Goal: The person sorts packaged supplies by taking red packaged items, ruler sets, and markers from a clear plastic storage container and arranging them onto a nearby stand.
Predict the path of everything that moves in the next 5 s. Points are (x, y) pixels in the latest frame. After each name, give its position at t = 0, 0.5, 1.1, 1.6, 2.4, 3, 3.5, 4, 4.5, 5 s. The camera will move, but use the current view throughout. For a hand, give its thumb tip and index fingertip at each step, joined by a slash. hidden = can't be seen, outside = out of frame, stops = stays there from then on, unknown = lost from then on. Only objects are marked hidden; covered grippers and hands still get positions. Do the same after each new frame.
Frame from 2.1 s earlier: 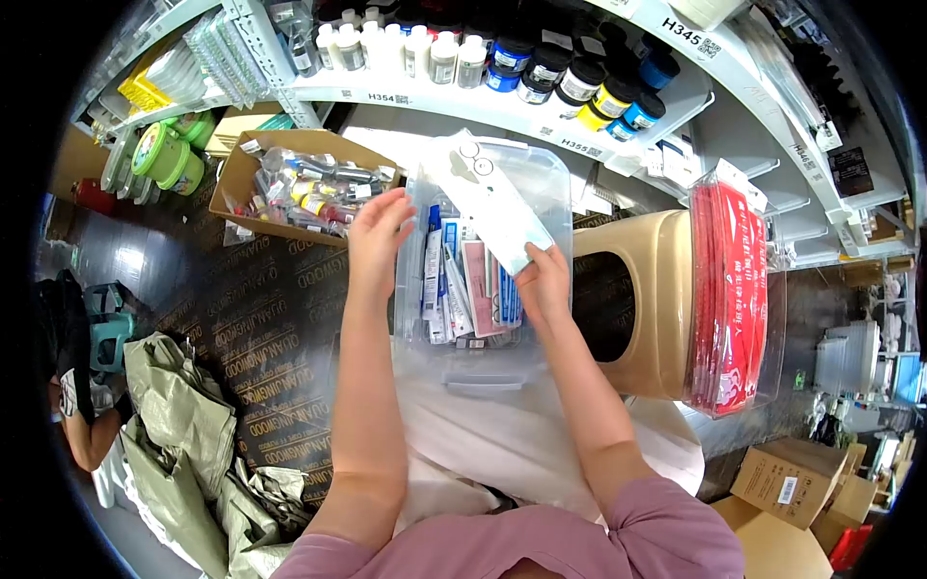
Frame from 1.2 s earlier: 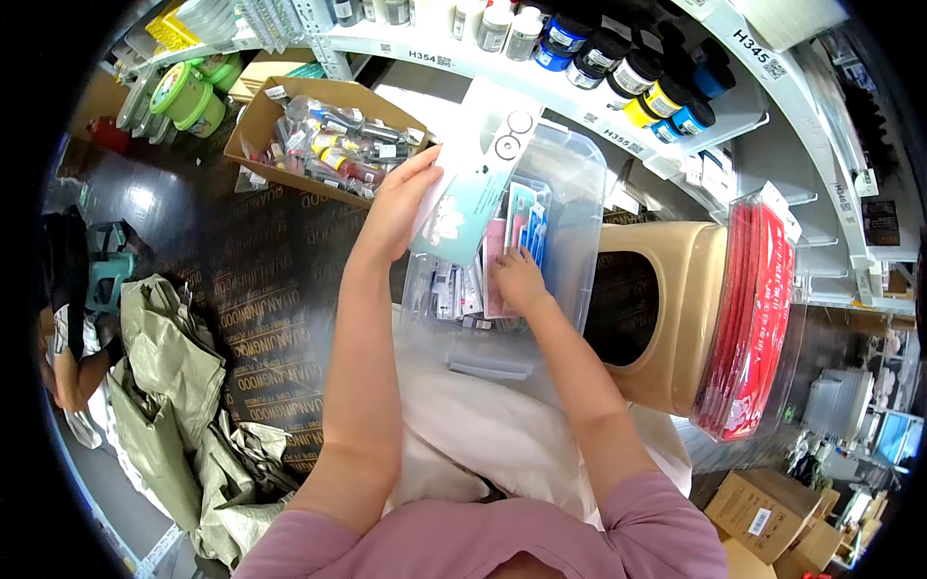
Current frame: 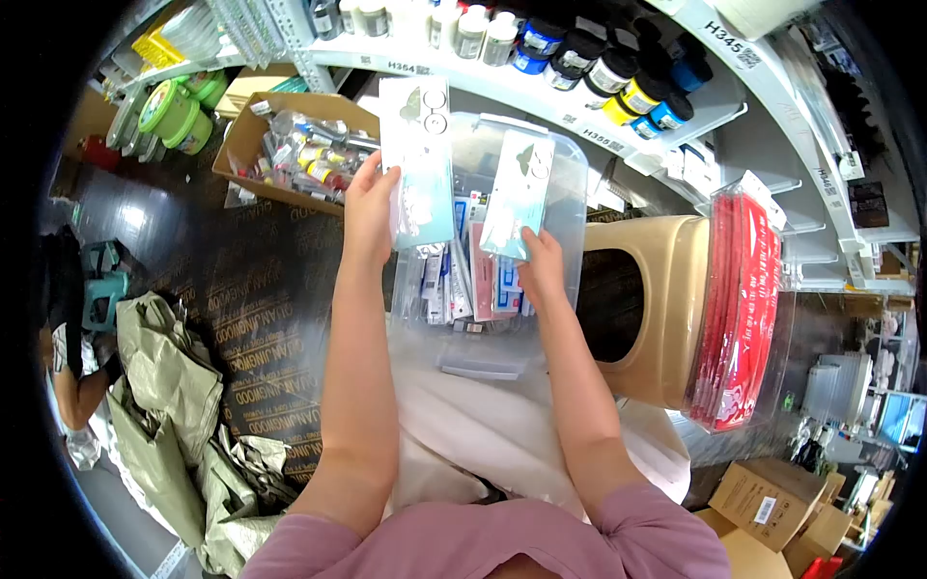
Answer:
teal and white cartoon package: (417, 159) (462, 169) (576, 199) (775, 462) (806, 310) (789, 308) stops
teal and white cartoon package: (517, 193) (527, 173) (760, 270) (839, 488) (815, 323) (788, 312) stops
pink cartoon package: (481, 272) (481, 272) (481, 272) (481, 272) (481, 272) (481, 272) (481, 272) (481, 272) (481, 272) (486, 251)
pink cartoon package: hidden hidden hidden hidden hidden hidden hidden hidden (514, 274) (502, 245)
left hand: (398, 168)/(397, 149) (455, 175)/(454, 147) (566, 273)/(583, 202) (791, 438)/(809, 435) (757, 401)/(770, 367) (795, 330)/(810, 315) (649, 283)/(655, 251) (715, 387)/(717, 326) (424, 200)/(428, 198) (412, 191)/(421, 185)
right hand: (524, 231)/(516, 226) (530, 229)/(547, 194) (677, 354)/(761, 292) (772, 482)/(784, 462) (795, 340)/(821, 325) (790, 329)/(809, 317) (782, 360)/(788, 338) (772, 355)/(782, 330) (522, 338)/(513, 316) (488, 271)/(503, 248)

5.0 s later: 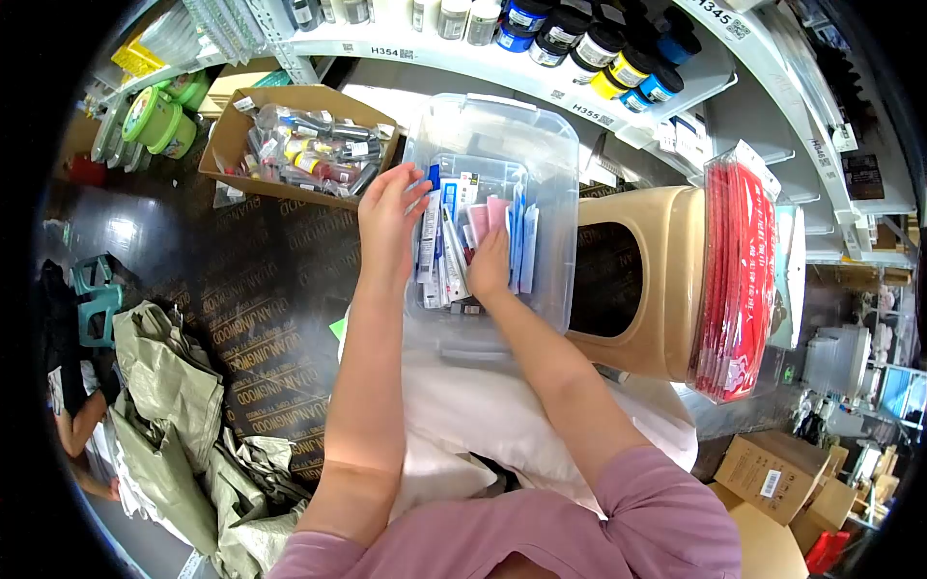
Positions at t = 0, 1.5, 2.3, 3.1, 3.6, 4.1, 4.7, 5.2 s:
pink cartoon package: (479, 232) (775, 296) (802, 318) (827, 322) (792, 255) (791, 257) (781, 263) (781, 263)
pink cartoon package: (495, 224) (849, 352) (783, 376) (831, 328) (798, 259) (797, 261) (787, 264) (787, 264)
left hand: (402, 172)/(411, 166) (773, 278)/(802, 300) (830, 355)/(824, 332) (781, 340)/(779, 320) (771, 339)/(765, 312) (794, 310)/(809, 268) (783, 148)/(771, 117) (412, 172)/(426, 172)
right hand: (483, 251)/(496, 227) (851, 384)/(857, 353) (784, 410)/(782, 399) (835, 363)/(857, 340) (803, 307)/(817, 279) (800, 312)/(820, 288) (826, 376)/(845, 357) (496, 279)/(506, 258)

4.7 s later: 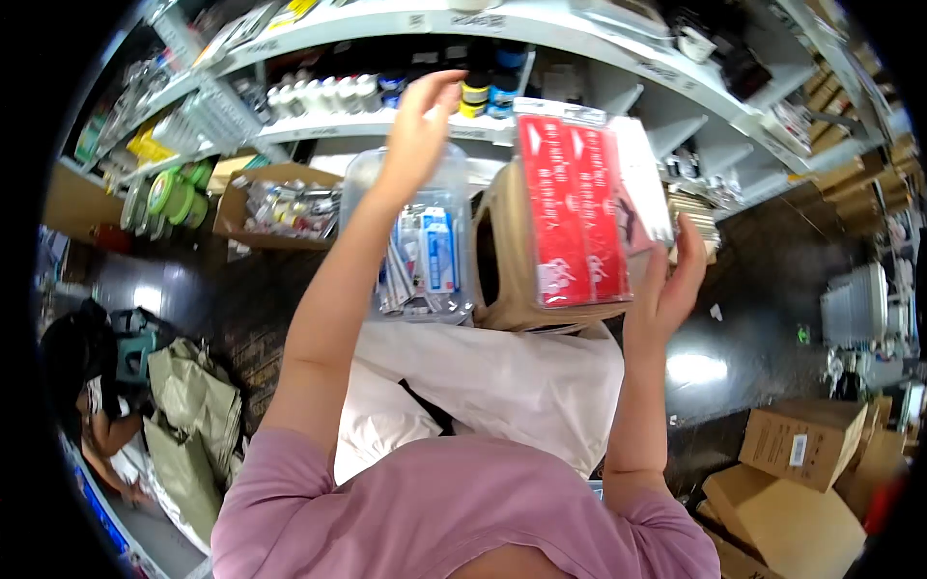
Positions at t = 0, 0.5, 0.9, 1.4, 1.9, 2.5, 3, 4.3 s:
blue and white ruler set: (437, 249) (437, 249) (432, 238) (362, 203) (331, 210) (331, 202) (331, 201) (343, 190)
blue and white ruler set: hidden hidden hidden (389, 218) (414, 223) (404, 197) (331, 194) (340, 186)
blue and white ruler set: hidden hidden hidden (364, 224) (364, 224) (364, 224) (364, 224) (327, 181)
left hand: (457, 92)/(460, 77) (330, 206)/(342, 205) (315, 199)/(325, 197) (368, 213)/(360, 200) (316, 206)/(314, 196) (313, 200)/(313, 186) (321, 195)/(315, 188) (324, 196)/(345, 184)
right hand: (656, 245)/(683, 220) (419, 275)/(428, 260) (428, 269)/(437, 259) (367, 241)/(366, 224) (396, 244)/(433, 241) (405, 225)/(413, 206) (399, 208)/(406, 190) (348, 218)/(345, 192)

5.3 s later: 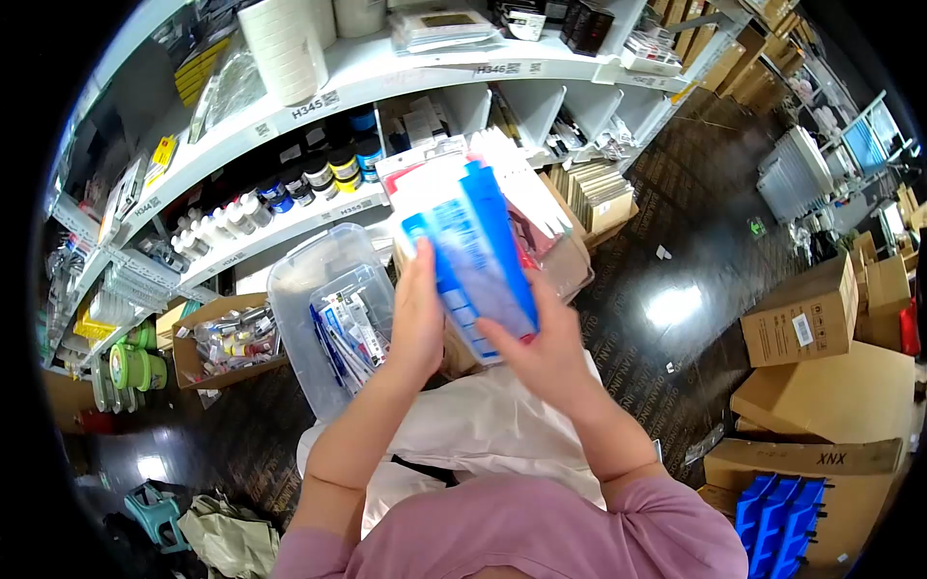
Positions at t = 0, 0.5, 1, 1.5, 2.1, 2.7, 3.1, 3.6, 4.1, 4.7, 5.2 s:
blue and white ruler set: (466, 261) (633, 242) (643, 252) (626, 247) (625, 246) (532, 209) (524, 201) (516, 201) (517, 193) (489, 184) (493, 193)
blue and white ruler set: (471, 259) (636, 243) (646, 252) (628, 247) (627, 246) (535, 208) (529, 199) (522, 199) (523, 191) (494, 180) (498, 190)
blue and white ruler set: (475, 258) (642, 243) (652, 252) (637, 248) (635, 247) (539, 215) (527, 205) (515, 206) (516, 197) (487, 189) (489, 198)
left hand: (414, 241)/(447, 232) (548, 231)/(566, 197) (562, 232)/(554, 199) (511, 261)/(529, 248) (502, 251)/(530, 229) (506, 281)/(517, 248) (506, 284)/(521, 245) (510, 285)/(519, 249) (511, 286)/(515, 249) (514, 288)/(514, 261) (483, 239)/(492, 212)
right hand: (484, 326)/(509, 280) (633, 279)/(647, 260) (642, 285)/(655, 270) (626, 281)/(639, 263) (627, 278)/(638, 261) (549, 232)/(559, 199) (550, 245)/(566, 225) (543, 253)/(555, 240) (541, 242)/(555, 221) (504, 223)/(521, 175) (511, 239)/(527, 198)

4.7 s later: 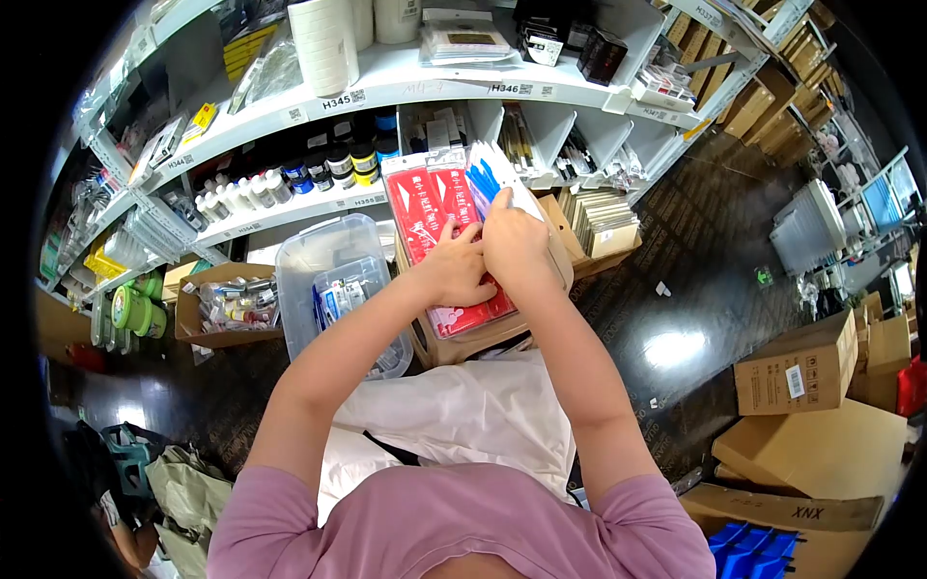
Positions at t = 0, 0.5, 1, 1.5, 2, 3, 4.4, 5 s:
blue and white ruler set: (485, 191) (487, 199) (494, 219) (497, 223) (490, 217) stops
blue and white ruler set: (491, 188) (491, 197) (500, 218) (502, 221) (495, 215) stops
blue and white ruler set: (481, 194) (481, 202) (490, 222) (491, 226) (484, 220) stops
blue and white ruler set: hidden hidden hidden hidden hidden hidden (329, 332) (292, 276)
left hand: (493, 288)/(498, 264) (469, 237)/(482, 214) (491, 170)/(472, 164) (485, 170)/(466, 170) (342, 148)/(350, 145) (259, 295)/(265, 295) (259, 290)/(265, 288) (287, 294)/(289, 287)
right hand: (493, 227)/(514, 186) (495, 241)/(515, 206) (528, 271)/(529, 251) (524, 258)/(528, 250) (503, 257)/(517, 244) (356, 331)/(363, 322) (327, 329)/(332, 330) (311, 296)/(308, 297)

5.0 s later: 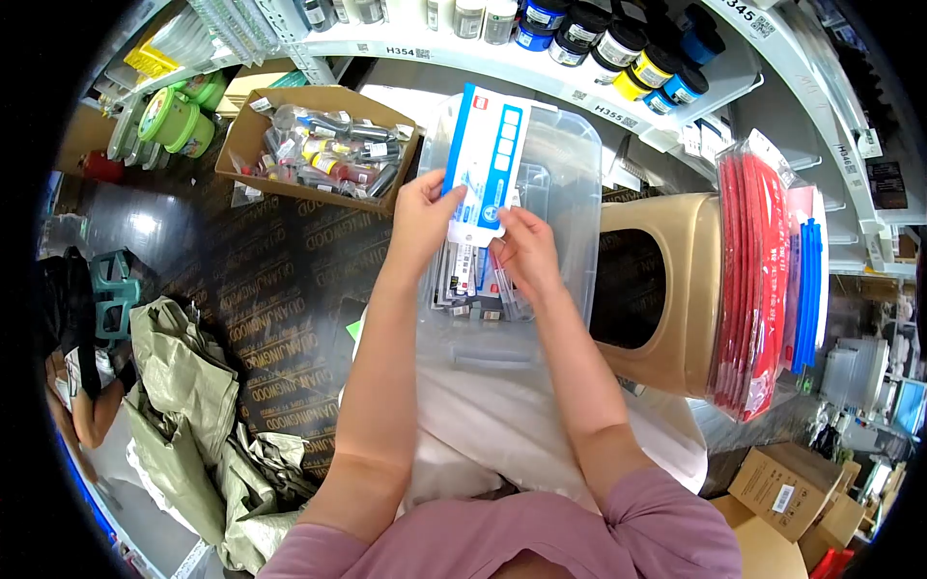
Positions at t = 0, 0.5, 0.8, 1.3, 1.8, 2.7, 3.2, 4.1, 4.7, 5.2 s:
blue and white ruler set: (485, 164) (444, 147) (444, 144) (448, 139) (449, 112) (807, 439) (778, 478) (801, 420) (852, 380) (852, 357)
blue and white ruler set: hidden (489, 254) (510, 240) (518, 231) (564, 206) (803, 448) (772, 483) (799, 425) (850, 383) (851, 360)
left hand: (466, 190)/(468, 178) (432, 175)/(433, 156) (434, 175)/(435, 158) (434, 172)/(436, 153) (422, 154)/(431, 134) (794, 462)/(804, 429) (797, 470)/(793, 457) (832, 387)/(836, 348) (794, 381)/(818, 342) (799, 319)/(814, 270)
right hand: (504, 212)/(494, 208) (516, 274)/(511, 262) (508, 267)/(505, 257) (493, 258)/(492, 258) (624, 217)/(637, 223) (810, 448)/(839, 426) (781, 488)/(787, 474) (789, 461)/(804, 435) (834, 411)/(855, 391) (836, 379)/(856, 366)

